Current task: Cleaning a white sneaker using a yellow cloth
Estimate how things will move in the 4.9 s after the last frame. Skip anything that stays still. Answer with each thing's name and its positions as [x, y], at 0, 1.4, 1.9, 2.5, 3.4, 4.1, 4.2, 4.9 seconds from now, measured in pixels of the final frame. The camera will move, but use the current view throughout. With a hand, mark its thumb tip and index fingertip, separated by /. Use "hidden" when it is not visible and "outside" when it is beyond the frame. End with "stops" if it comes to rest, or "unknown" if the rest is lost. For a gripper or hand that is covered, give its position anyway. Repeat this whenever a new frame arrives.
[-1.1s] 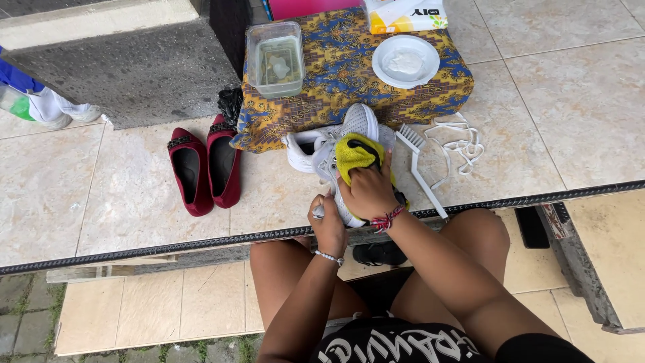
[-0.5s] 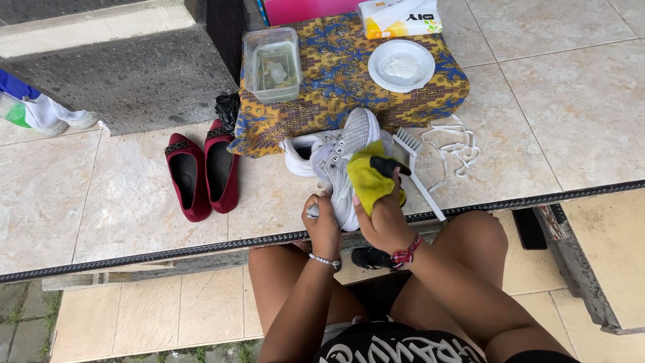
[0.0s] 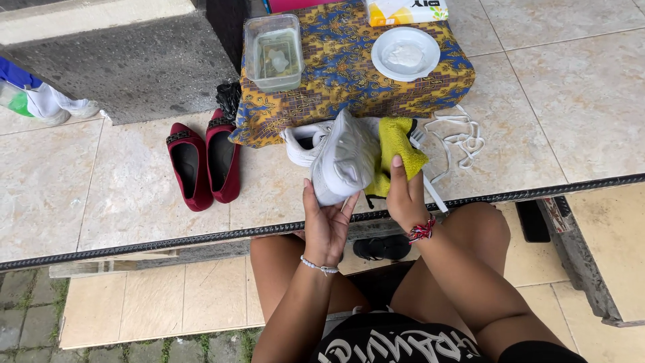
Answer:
white sneaker without laces: [343, 158] [327, 150] [335, 157] [331, 159] [315, 154] [339, 180] [340, 178] [350, 161]
yellow cleaning cloth: [396, 151] [419, 160] [371, 144] [364, 165] [363, 171] [432, 153] [435, 153] [393, 149]
left hand: [307, 176]/[328, 172] [312, 172]/[331, 156] [332, 176]/[355, 181] [337, 171]/[353, 167] [329, 172]/[341, 178] [348, 232]/[324, 194] [344, 225]/[327, 193] [335, 163]/[347, 161]
right hand: [399, 157]/[395, 138] [416, 176]/[429, 158] [347, 170]/[345, 155] [365, 180]/[367, 151] [336, 201]/[329, 181] [423, 144]/[429, 130] [423, 145]/[430, 129] [383, 174]/[381, 161]

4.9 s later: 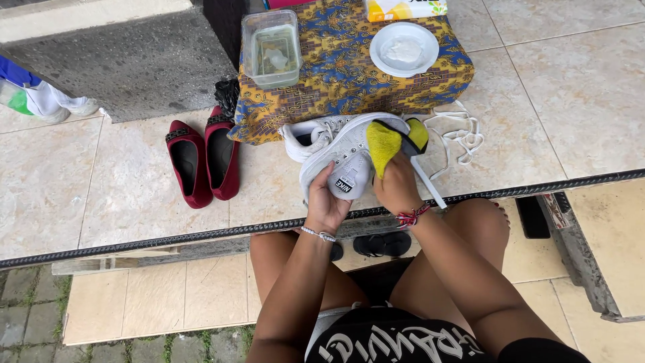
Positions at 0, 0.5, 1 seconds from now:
white sneaker without laces: [348, 154] [341, 150] [336, 144]
yellow cleaning cloth: [391, 142] [365, 187] [362, 169]
left hand: [332, 156]/[345, 154] [326, 170]/[336, 162] [333, 157]/[342, 153]
right hand: [381, 167]/[379, 154] [362, 203]/[361, 208] [362, 182]/[360, 178]

